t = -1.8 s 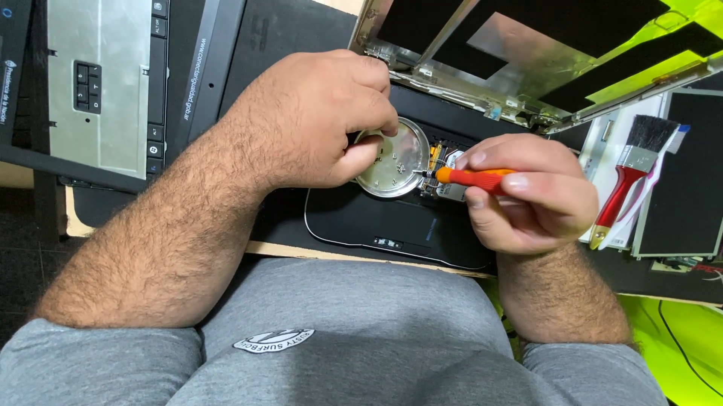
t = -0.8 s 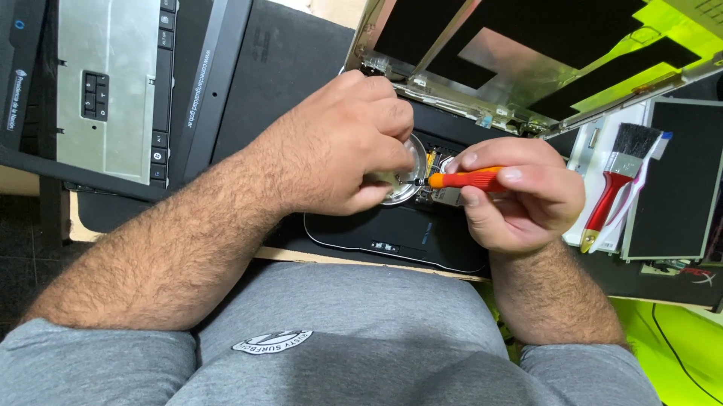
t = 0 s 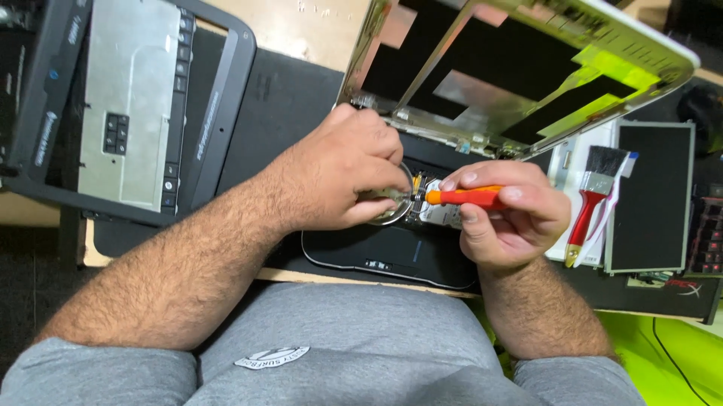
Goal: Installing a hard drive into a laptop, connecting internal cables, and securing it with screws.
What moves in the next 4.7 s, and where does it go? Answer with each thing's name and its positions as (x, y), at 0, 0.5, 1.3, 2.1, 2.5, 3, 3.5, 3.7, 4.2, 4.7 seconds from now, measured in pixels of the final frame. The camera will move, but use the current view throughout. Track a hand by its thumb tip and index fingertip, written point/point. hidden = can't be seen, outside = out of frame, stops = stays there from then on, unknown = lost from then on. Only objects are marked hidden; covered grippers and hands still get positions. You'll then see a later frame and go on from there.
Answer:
orange and red screwdriver: (463, 197) (457, 199) (455, 201) (451, 203) (478, 184) (485, 198) (439, 225) (437, 223) (430, 222) (434, 228)
left hand: (393, 206)/(403, 190) (402, 194)/(385, 191) (403, 193)/(392, 189) (402, 196)/(389, 195) (396, 188)/(395, 175) (385, 158)/(385, 155) (376, 133)/(377, 134) stops
right hand: (470, 205)/(506, 194) (458, 211)/(489, 202) (458, 215)/(489, 208) (448, 214)/(471, 205) (487, 193)/(521, 174) (489, 206)/(536, 182) (435, 226)/(449, 222) (431, 225)/(441, 221) (426, 227)/(434, 220) (449, 237)/(447, 232)

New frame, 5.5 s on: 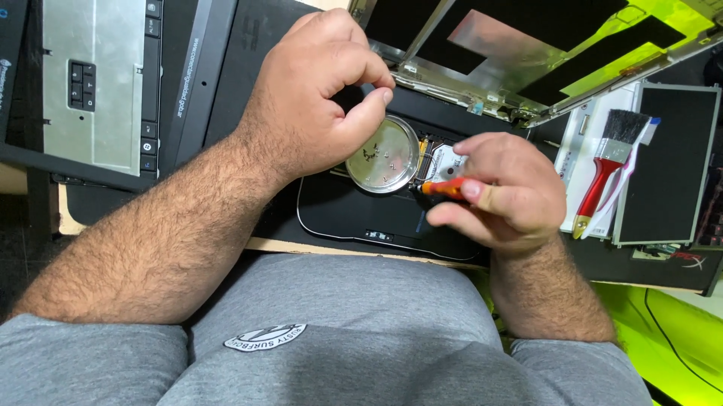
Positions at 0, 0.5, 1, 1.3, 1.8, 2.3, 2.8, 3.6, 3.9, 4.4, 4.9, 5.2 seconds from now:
orange and red screwdriver: (448, 188) (441, 194) (444, 189) (444, 183) (442, 196) (443, 193) (443, 196) (446, 196) (465, 178) (489, 158) (406, 118) (391, 124)
round metal screw dish: (382, 155) (382, 155) (382, 155) (382, 155) (382, 155) (382, 155) (382, 155) (293, 87) (314, 113) (345, 128) (349, 139) (349, 139)
left hand: (382, 88)/(383, 93) (381, 89)/(382, 93) (386, 91)/(385, 94) (384, 89)/(385, 94) (384, 89)/(385, 93) (383, 88)/(384, 93) (374, 208)/(423, 119) (290, 142)/(317, 50) (317, 164)/(345, 84) (327, 196)/(369, 69) (305, 107)/(323, 87) (306, 102)/(324, 85)
right hand: (427, 220)/(465, 191) (426, 217)/(453, 203) (455, 205)/(458, 192) (430, 207)/(458, 190) (419, 221)/(463, 211) (429, 205)/(463, 208) (429, 211)/(452, 203) (430, 206)/(455, 201) (454, 192)/(486, 177) (493, 183)/(528, 161) (407, 136)/(427, 116) (396, 141)/(410, 125)

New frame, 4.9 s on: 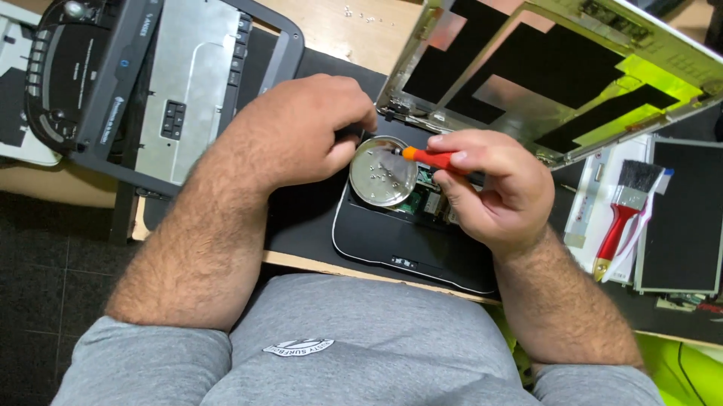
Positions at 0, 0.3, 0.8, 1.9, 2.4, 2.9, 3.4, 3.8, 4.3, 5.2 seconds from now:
orange and red screwdriver: (436, 159) (422, 164) (419, 162) (427, 160) (436, 161) (439, 167) (462, 187) (471, 185) (519, 168) (467, 166)
left hand: (349, 146)/(364, 131) (349, 142)/(366, 130) (352, 152)/(374, 142) (362, 162)/(369, 147) (377, 153)/(375, 150) (379, 164)/(371, 155) (392, 166)/(388, 163) (415, 179)/(412, 172) (428, 38)/outside (433, 76)/(420, 48)
right hand: (436, 174)/(454, 158) (425, 178)/(439, 165) (424, 173)/(436, 163) (432, 172)/(447, 165) (442, 173)/(461, 166) (437, 180)/(454, 173) (446, 203)/(461, 180) (454, 194)/(480, 158) (506, 180)/(548, 151) (460, 173)/(477, 154)

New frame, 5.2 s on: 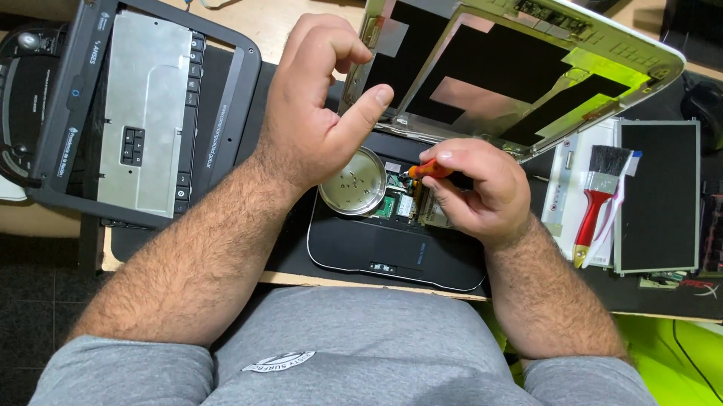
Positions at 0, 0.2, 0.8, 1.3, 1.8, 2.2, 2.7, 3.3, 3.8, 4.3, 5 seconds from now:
orange and red screwdriver: (430, 170) (426, 175) (415, 177) (423, 171) (426, 169) (430, 173) (427, 172) (425, 174) (425, 175) (424, 177) (419, 175)
left hand: (380, 87)/(364, 60) (382, 88)/(364, 59) (415, 160)/(399, 132) (421, 181)/(409, 164) (416, 178)/(398, 178) (417, 183)/(410, 169) (412, 182)/(406, 170) (420, 183)/(408, 169) (402, 168)/(401, 159) (342, 94)/(355, 100) (352, 98)/(356, 109)
right hand: (426, 178)/(438, 158) (429, 186)/(437, 164) (397, 189)/(423, 179) (416, 170)/(426, 176) (417, 173)/(429, 182) (410, 177)/(430, 180) (412, 179)/(427, 179) (408, 181)/(428, 183) (409, 179)/(430, 180) (407, 182)/(425, 177) (407, 180)/(419, 178)

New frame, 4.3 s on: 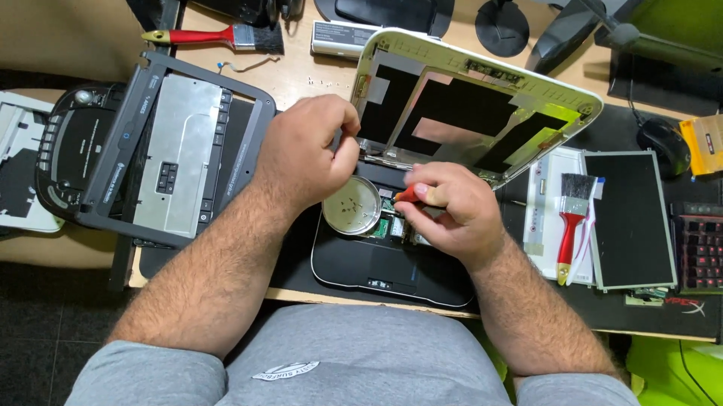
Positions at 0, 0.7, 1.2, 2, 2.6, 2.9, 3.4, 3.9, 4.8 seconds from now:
orange and red screwdriver: (410, 195) (407, 195) (409, 194) (398, 203) (420, 200) (423, 200) (421, 204) (422, 210) (417, 237)
left hand: (342, 131)/(352, 135) (350, 134)/(353, 141) (351, 168)/(349, 165) (352, 184)/(353, 183) (365, 208)/(367, 196) (368, 204)/(367, 201) (371, 203)/(363, 204) (380, 211)/(368, 211) (366, 124)/(355, 125)
right hand: (397, 200)/(411, 195) (398, 200)/(407, 197) (400, 196)/(412, 191) (388, 214)/(409, 206) (415, 212)/(446, 202) (418, 213)/(452, 204) (410, 216)/(444, 206) (415, 224)/(446, 208) (410, 248)/(425, 238)

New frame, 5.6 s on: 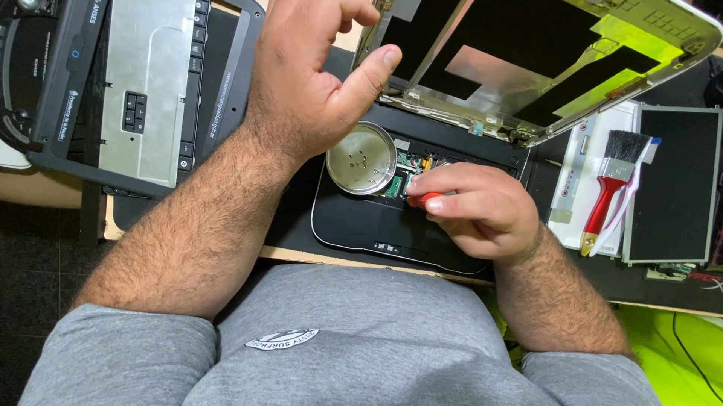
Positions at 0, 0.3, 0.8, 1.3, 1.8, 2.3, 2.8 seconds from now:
left hand: (388, 51)/(368, 31) (388, 51)/(369, 21) (396, 53)/(375, 23) (393, 59)/(373, 18) stops
right hand: (439, 213)/(430, 207) (409, 229)/(423, 213) (412, 230)/(422, 211) (408, 225)/(440, 212) (411, 219)/(416, 217) (415, 212)/(429, 200) (410, 214)/(415, 209)

